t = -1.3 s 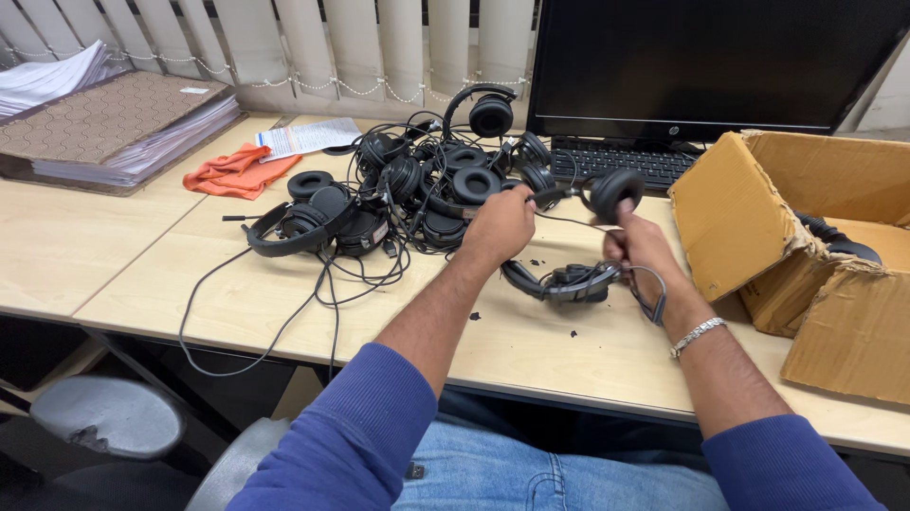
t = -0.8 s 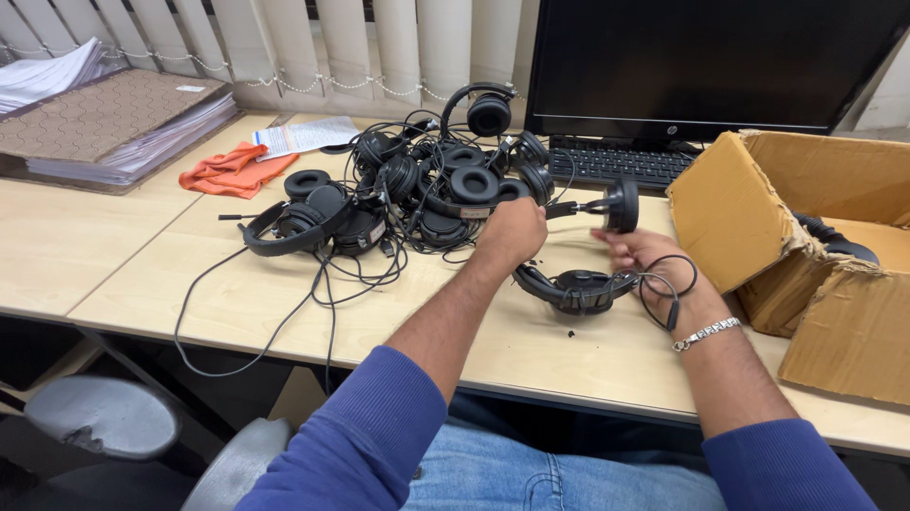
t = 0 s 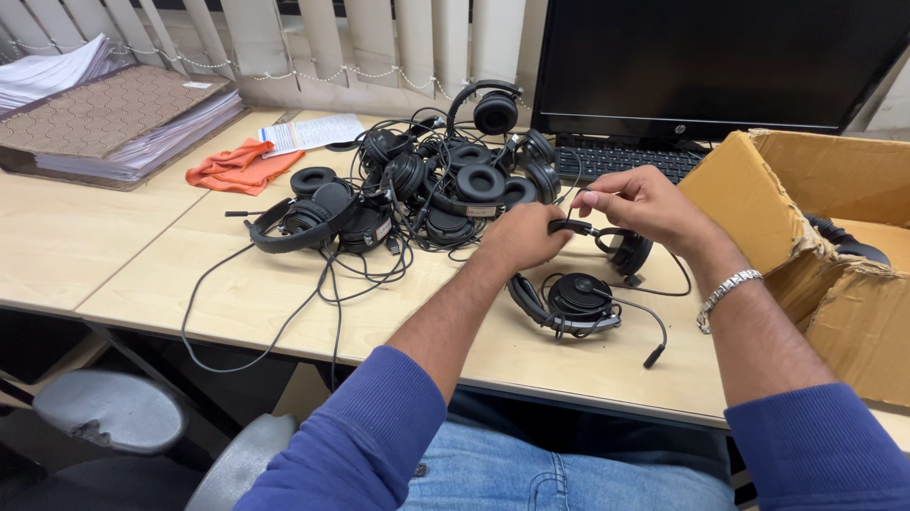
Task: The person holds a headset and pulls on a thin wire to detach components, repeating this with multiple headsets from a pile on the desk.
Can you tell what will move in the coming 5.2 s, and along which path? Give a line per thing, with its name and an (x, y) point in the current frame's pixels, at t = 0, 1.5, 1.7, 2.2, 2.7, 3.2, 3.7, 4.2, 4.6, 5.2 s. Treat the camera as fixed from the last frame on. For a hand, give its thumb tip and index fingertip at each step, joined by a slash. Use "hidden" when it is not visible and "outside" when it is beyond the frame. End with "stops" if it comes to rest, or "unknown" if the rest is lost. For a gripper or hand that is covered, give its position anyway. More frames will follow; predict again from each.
left hand: (567, 237)/(561, 226) (541, 196)/(537, 198) (540, 200)/(536, 202) (536, 220)/(538, 209) (525, 250)/(560, 205) (570, 222)/(549, 205) (573, 223)/(550, 238) (568, 247)/(556, 230) (560, 237)/(544, 219) (560, 235)/(561, 228)
right hand: (582, 200)/(578, 213) (574, 253)/(570, 224) (576, 254)/(582, 208) (595, 240)/(587, 216) (619, 219)/(617, 213) (609, 230)/(597, 247) (597, 242)/(583, 233) (605, 210)/(589, 199) (615, 207)/(603, 201) (589, 232)/(574, 231)

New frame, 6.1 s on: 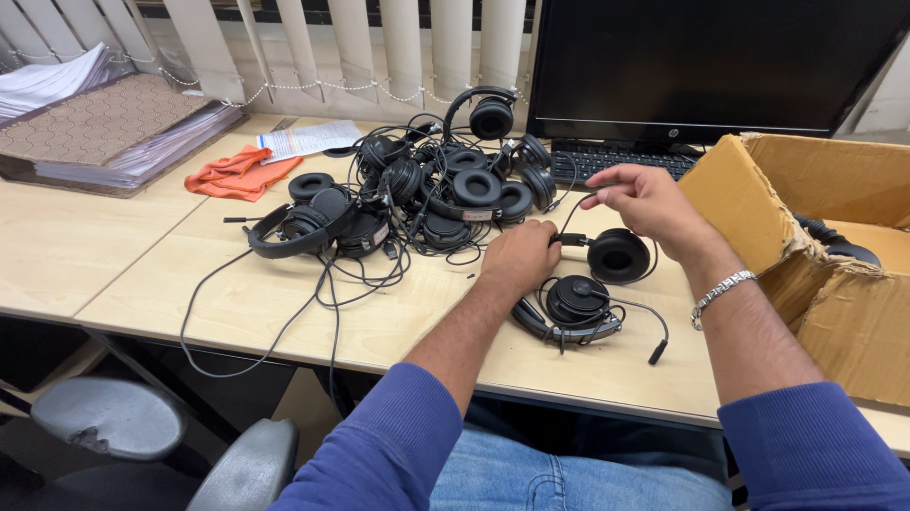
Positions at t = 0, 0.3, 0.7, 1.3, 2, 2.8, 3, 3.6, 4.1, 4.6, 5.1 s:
left hand: (559, 247)/(549, 241) (564, 243)/(556, 237) (562, 237)/(562, 222) (556, 232)/(552, 229) (544, 232)/(538, 228) (544, 225)/(531, 234) (549, 232)/(534, 239) (567, 256)/(544, 247) (565, 251)/(554, 246) (569, 246)/(590, 213) (547, 227)/(542, 223)
right hand: (600, 195)/(589, 190) (614, 198)/(614, 197) (604, 229)/(604, 233) (601, 265)/(598, 251) (596, 232)/(600, 224) (593, 247)/(602, 280) (598, 255)/(593, 277) (594, 197)/(583, 206) (599, 193)/(603, 190) (594, 229)/(604, 229) (591, 263)/(586, 250)

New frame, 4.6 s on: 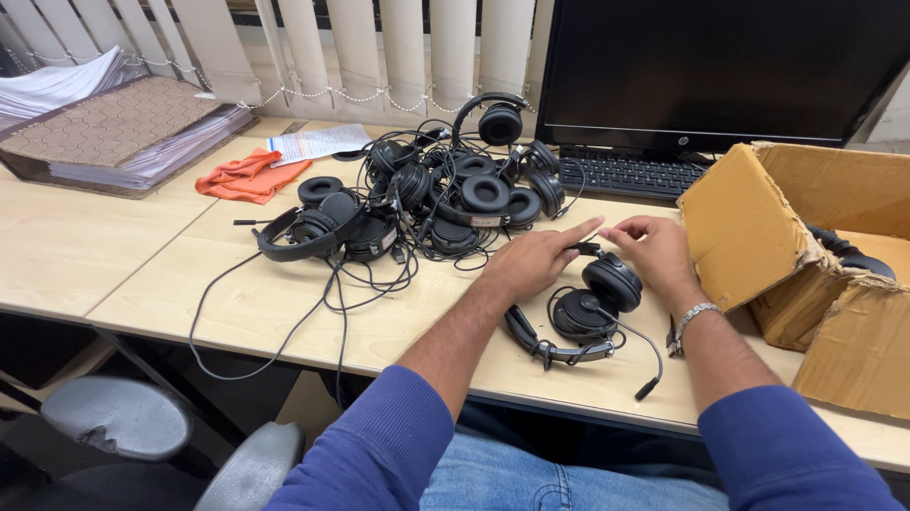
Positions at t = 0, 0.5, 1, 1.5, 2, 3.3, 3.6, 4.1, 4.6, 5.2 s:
black headset with boom microphone and cable: (579, 302) (571, 291) (581, 286) (584, 292) (583, 300) (575, 289) (577, 283) (586, 288) (587, 290) (583, 305)
left hand: (579, 253)/(600, 221) (556, 234)/(552, 229) (555, 235)/(548, 227) (564, 245)/(554, 241) (581, 264)/(562, 253) (558, 235)/(555, 227) (553, 231)/(557, 218) (560, 243)/(558, 234) (565, 247)/(561, 240) (590, 253)/(577, 252)
right hand: (603, 236)/(614, 236) (600, 270)/(596, 257) (591, 257)/(592, 266) (603, 263)/(596, 265) (597, 226)/(602, 218) (593, 280)/(591, 267) (597, 253)/(584, 264) (590, 266)/(587, 262) (589, 255)/(591, 257) (607, 210)/(606, 203)

